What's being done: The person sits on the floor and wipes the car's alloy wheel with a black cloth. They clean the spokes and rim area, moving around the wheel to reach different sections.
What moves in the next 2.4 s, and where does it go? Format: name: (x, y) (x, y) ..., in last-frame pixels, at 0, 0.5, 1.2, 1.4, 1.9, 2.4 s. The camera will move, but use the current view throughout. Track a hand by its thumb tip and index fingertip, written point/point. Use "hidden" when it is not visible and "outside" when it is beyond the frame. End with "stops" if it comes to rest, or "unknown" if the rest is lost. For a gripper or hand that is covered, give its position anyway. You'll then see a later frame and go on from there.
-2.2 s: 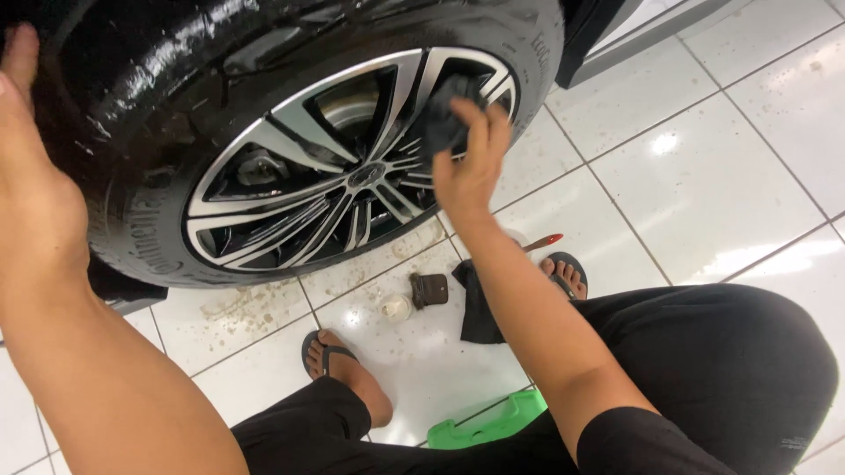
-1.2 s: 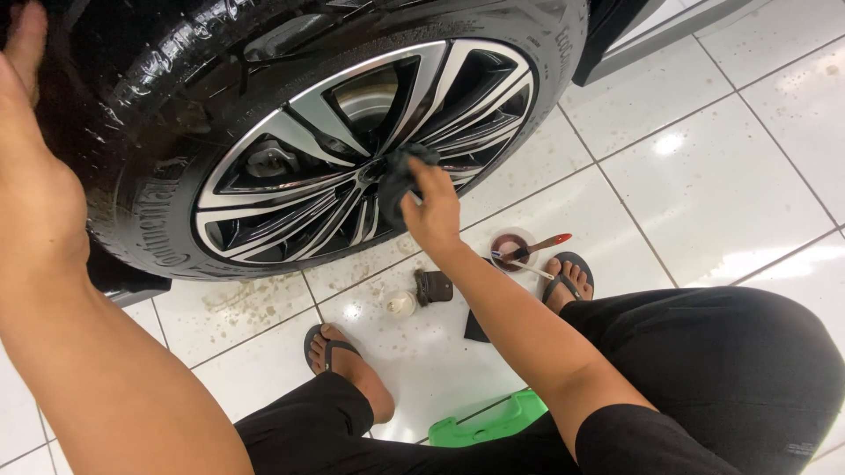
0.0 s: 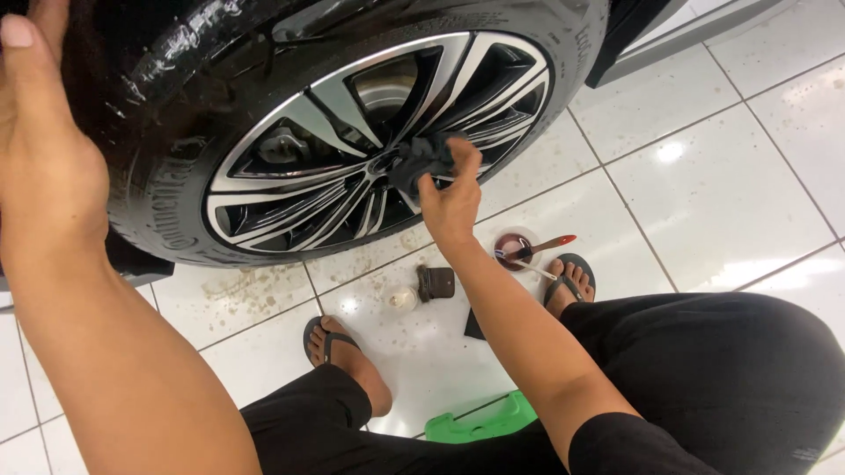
dark grey-black wiping cloth: (421, 162) (397, 169) (393, 177) (375, 181) (373, 186) (430, 147)
right hand: (427, 176)/(442, 147) (417, 171)/(422, 142) (401, 176)/(402, 157) (386, 182)/(374, 152) (396, 168)/(388, 150) (448, 139)/(439, 109)

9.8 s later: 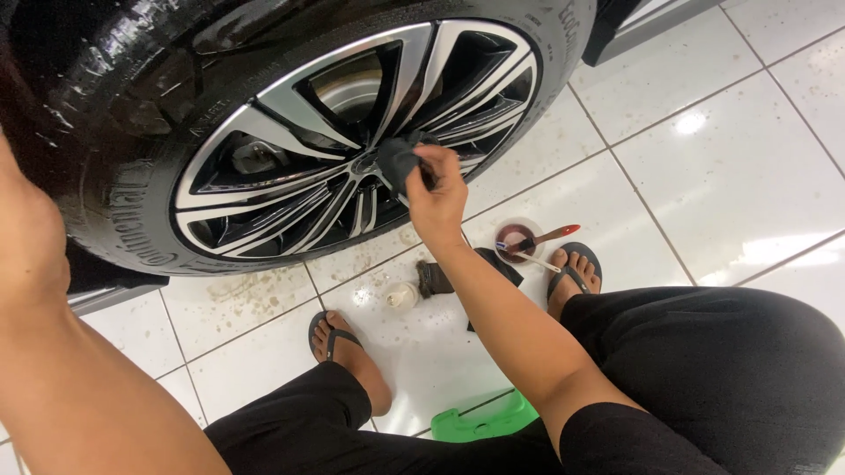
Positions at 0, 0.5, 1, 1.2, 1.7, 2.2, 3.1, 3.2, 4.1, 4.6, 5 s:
dark grey-black wiping cloth: (400, 162) (395, 167) (366, 199) (364, 205) (348, 194) (350, 192) (376, 174) (370, 164) (423, 100) (415, 66) (403, 89)
right hand: (414, 163)/(419, 150) (404, 158)/(407, 150) (370, 211)/(369, 189) (355, 220)/(361, 190) (351, 208)/(352, 197) (360, 193)/(355, 182) (380, 180)/(381, 177) (371, 169)/(373, 166) (420, 104)/(425, 101) (405, 82)/(407, 66) (400, 94)/(399, 87)

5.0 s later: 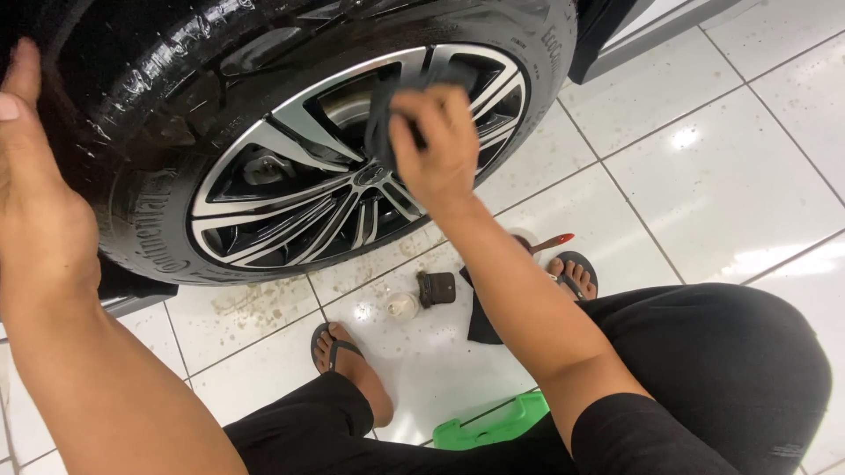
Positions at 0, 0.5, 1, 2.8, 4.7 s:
dark grey-black wiping cloth: (403, 110) (415, 96) (412, 93) (410, 128) (426, 101)
right hand: (400, 114)/(399, 107) (403, 109)/(406, 98) (407, 100)/(410, 89) (399, 143)/(401, 134) (419, 124)/(425, 99)

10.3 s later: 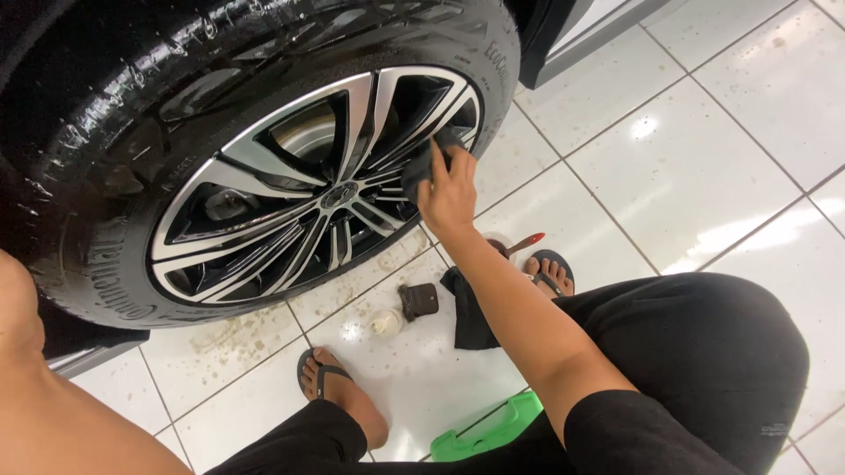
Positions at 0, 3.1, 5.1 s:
dark grey-black wiping cloth: (428, 162) (424, 202) (379, 209)
right hand: (436, 177)/(435, 143) (436, 191)/(439, 195) (383, 217)/(394, 220)

